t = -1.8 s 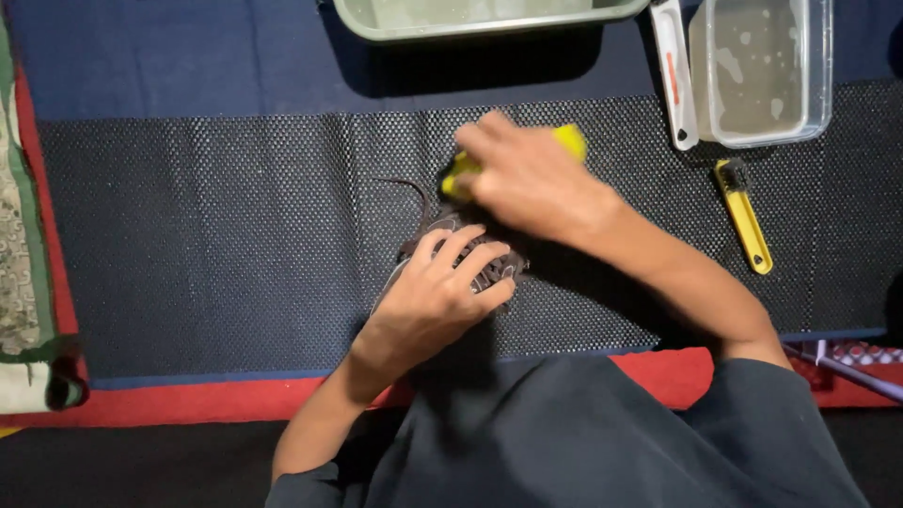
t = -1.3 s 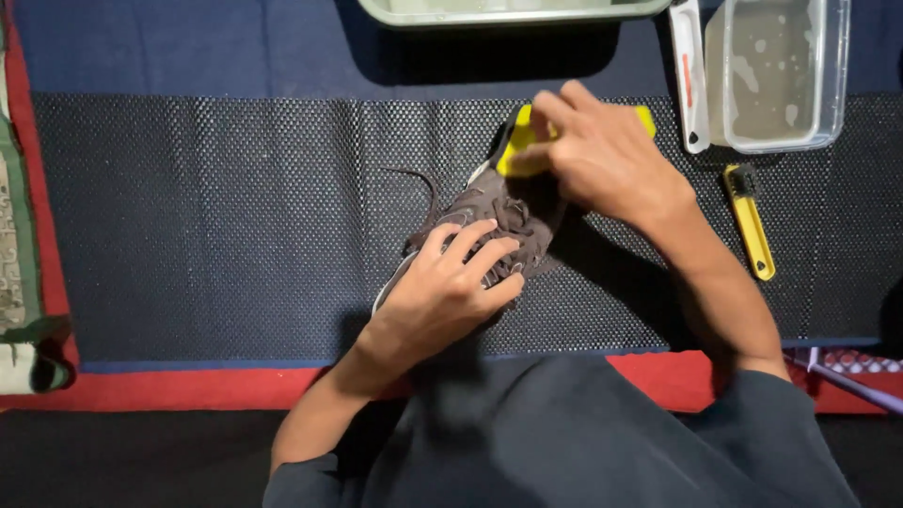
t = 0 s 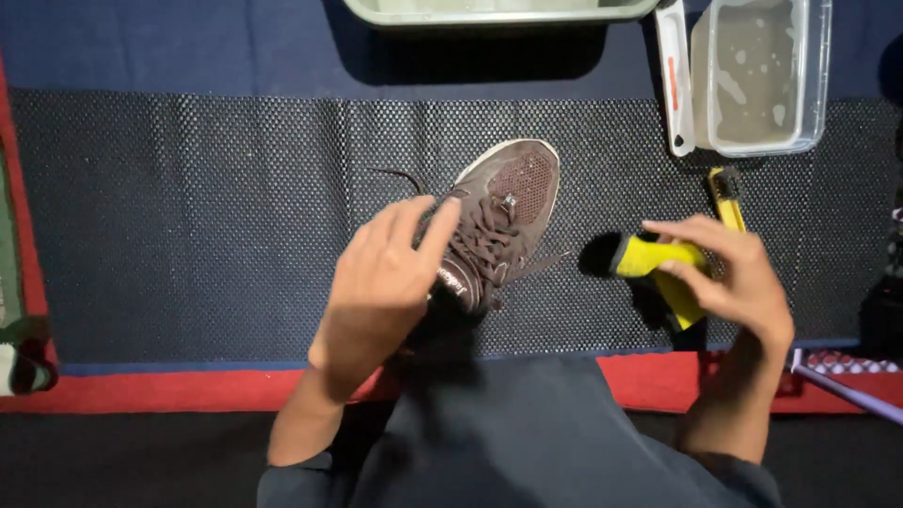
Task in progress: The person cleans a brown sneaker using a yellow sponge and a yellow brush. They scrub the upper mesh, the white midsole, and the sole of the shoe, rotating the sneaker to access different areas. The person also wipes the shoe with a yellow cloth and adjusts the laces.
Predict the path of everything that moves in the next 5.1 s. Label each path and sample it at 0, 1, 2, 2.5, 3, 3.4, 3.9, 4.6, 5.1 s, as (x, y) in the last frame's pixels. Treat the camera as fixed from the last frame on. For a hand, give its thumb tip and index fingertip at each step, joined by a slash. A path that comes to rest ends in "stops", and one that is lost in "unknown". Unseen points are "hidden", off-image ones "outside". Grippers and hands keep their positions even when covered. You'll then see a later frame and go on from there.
brown sneaker with white sole: (483, 233) (492, 240) (495, 242) (496, 243) (492, 243) stops
yellow and grey cloth: (663, 271) (712, 270) stops
yellow-handled brush: (728, 205) (649, 206) (606, 216) (606, 224) (613, 219) (609, 227) (612, 208) (619, 194) (621, 213)
left hand: (410, 233)/(450, 202) (479, 263)/(500, 244) (487, 276)/(515, 261) (500, 272)/(514, 261) (505, 275)/(514, 258) (500, 281)/(513, 259) (501, 282)/(500, 273) (494, 282)/(499, 285) (491, 278)/(491, 281)
right hand: (663, 265)/(655, 222) (631, 226)/(646, 198) (605, 292)/(572, 231) (606, 282)/(569, 240) (585, 247)/(569, 246) (587, 233)/(569, 245) (576, 250)/(559, 238) (568, 211)/(552, 214) (613, 290)/(569, 245)

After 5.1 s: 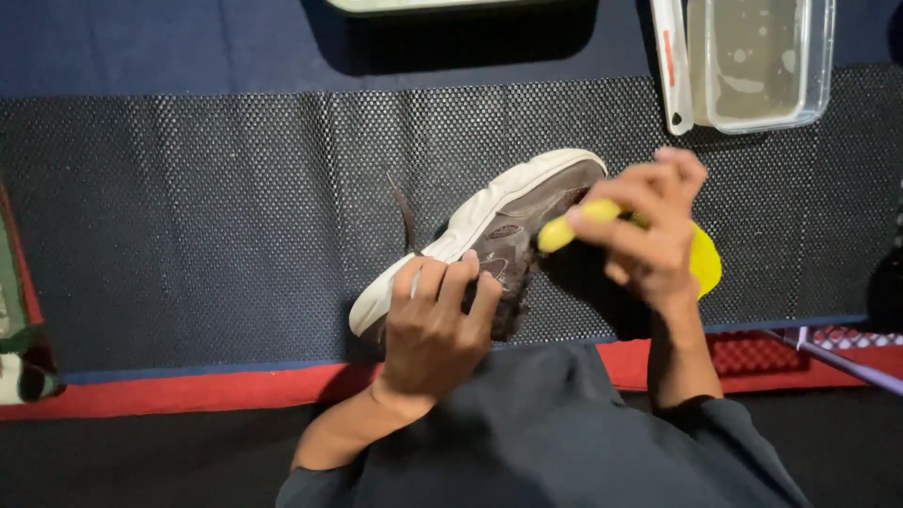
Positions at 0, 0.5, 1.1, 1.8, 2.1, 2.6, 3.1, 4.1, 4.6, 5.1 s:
yellow-handled brush: (600, 212) (595, 232) (636, 185) (605, 191) (578, 200) (590, 190) (590, 194) (608, 207) (618, 204) (602, 211)
right hand: (605, 282)/(561, 235) (598, 275)/(564, 244) (620, 256)/(582, 203) (590, 269)/(548, 193) (574, 226)/(527, 200) (567, 198)/(524, 195) (565, 213)/(524, 202) (603, 211)/(566, 207) (620, 276)/(585, 204) (600, 288)/(560, 218)

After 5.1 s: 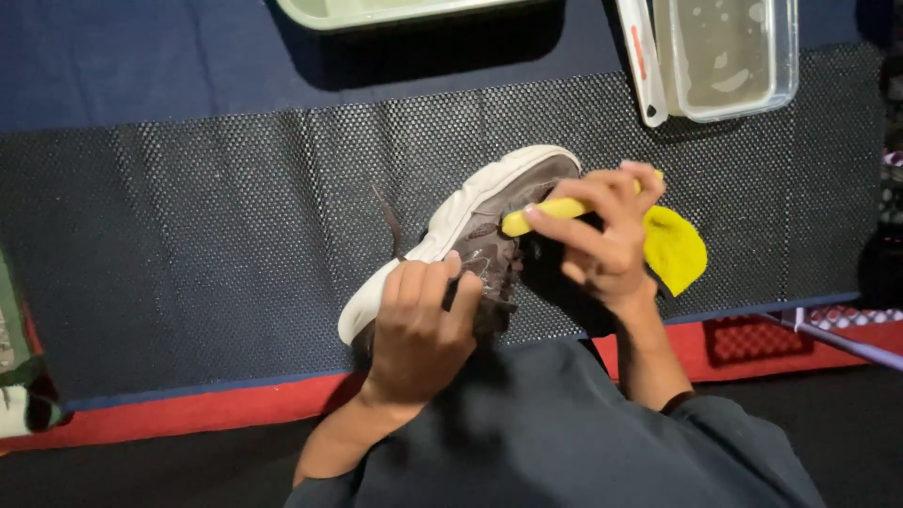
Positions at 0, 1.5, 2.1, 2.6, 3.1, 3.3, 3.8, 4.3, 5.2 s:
brown sneaker with white sole: (463, 240) (461, 241) (456, 243) (454, 245) (453, 251) (450, 252) (446, 252) (443, 248) (454, 240)
yellow and grey cloth: (673, 248) (543, 217) (543, 220) (525, 239) (503, 233) (535, 222) (495, 240) (494, 242) (534, 245)
yellow-handled brush: (570, 207) (682, 180) stops
left hand: (452, 281)/(467, 279) (459, 278)/(469, 277) (468, 281)/(470, 277) (466, 279)/(471, 275) (463, 279)/(473, 286) (460, 281)/(467, 289) (462, 287)/(463, 297) (452, 280)/(455, 290) (448, 267)/(446, 285)
right hand: (574, 283)/(534, 216) (559, 233)/(517, 218) (571, 236)/(526, 212) (561, 240)/(506, 222) (493, 253)/(471, 238) (485, 233)/(485, 236) (495, 255)/(477, 256) (517, 252)/(474, 241) (539, 238)/(499, 241)

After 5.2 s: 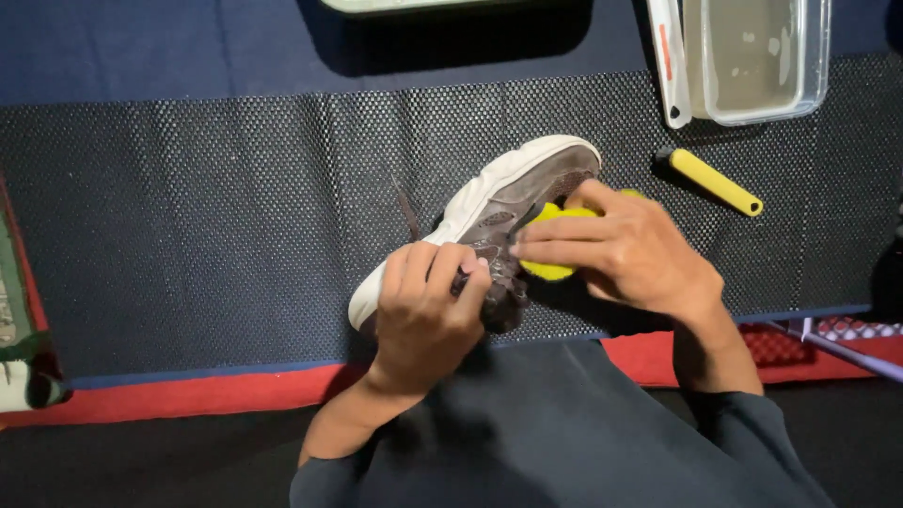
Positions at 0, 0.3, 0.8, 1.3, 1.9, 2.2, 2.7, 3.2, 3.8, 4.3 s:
brown sneaker with white sole: (478, 230) (474, 231) (473, 228) (471, 228) (477, 229) (473, 232) (470, 231) (469, 243) (469, 253) (471, 241)
yellow and grey cloth: (557, 238) (554, 235) (552, 229) (552, 226) (571, 200) (569, 202) (537, 221) (537, 239) (539, 236) (528, 231)
left hand: (471, 257)/(468, 275) (468, 259)/(469, 271) (464, 258)/(469, 268) (468, 256)/(470, 270) (469, 260)/(473, 273) (470, 259)/(473, 274) (471, 256)/(473, 273) (487, 285)/(487, 295) (491, 284)/(489, 289) (486, 274)/(482, 284)
right hand: (559, 231)/(519, 233) (567, 233)/(522, 229) (582, 224)/(519, 217) (574, 223)/(517, 216) (607, 232)/(535, 199) (612, 214)/(538, 184) (585, 232)/(518, 202) (571, 252)/(507, 225) (588, 260)/(522, 224) (574, 242)/(509, 211)

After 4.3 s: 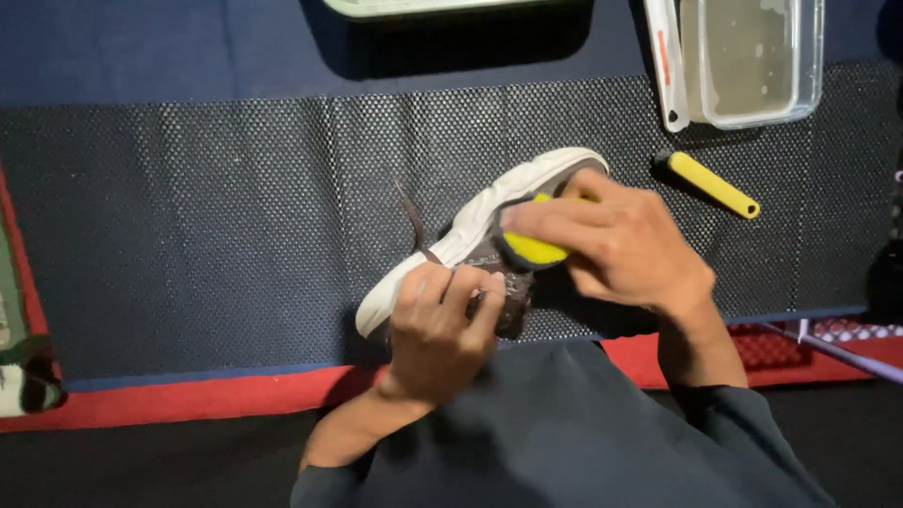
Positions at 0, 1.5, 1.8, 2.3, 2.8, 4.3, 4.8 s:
brown sneaker with white sole: (480, 243) (496, 237) (492, 230) (483, 211) (496, 216) (500, 239) (499, 237)
yellow and grey cloth: (535, 234) (592, 187) (636, 173) (655, 205) (623, 229) (567, 199) (594, 169)
left hand: (494, 275)/(491, 285) (497, 269)/(489, 285) (480, 262)/(488, 275) (411, 213)/(440, 202) (441, 239)/(460, 233) (510, 277)/(514, 284) (512, 278)/(514, 288)
right hand: (580, 246)/(517, 214) (618, 220)/(578, 169) (652, 198)/(620, 147) (637, 270)/(686, 235) (573, 242)/(651, 188) (597, 256)/(562, 205) (595, 213)/(563, 195)

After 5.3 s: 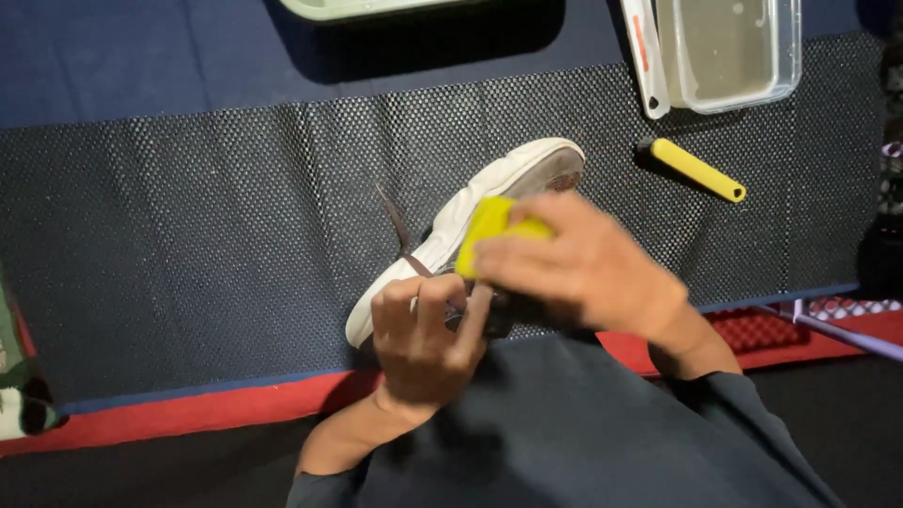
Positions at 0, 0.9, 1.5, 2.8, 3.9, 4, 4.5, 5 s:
yellow and grey cloth: (494, 234) (547, 196) (570, 152) (564, 149) (559, 156) (586, 132) (564, 162) (578, 148)
left hand: (464, 286)/(479, 289) (455, 276)/(473, 275) (448, 279)/(470, 276) (430, 283)/(465, 272) (447, 277)/(467, 277) stops
right hand: (510, 257)/(488, 250) (557, 230)/(527, 220) (593, 192)/(534, 186) (601, 181)/(549, 156) (573, 175)/(533, 171) (576, 158)/(549, 155) (588, 187)/(543, 178) (595, 178)/(545, 168)

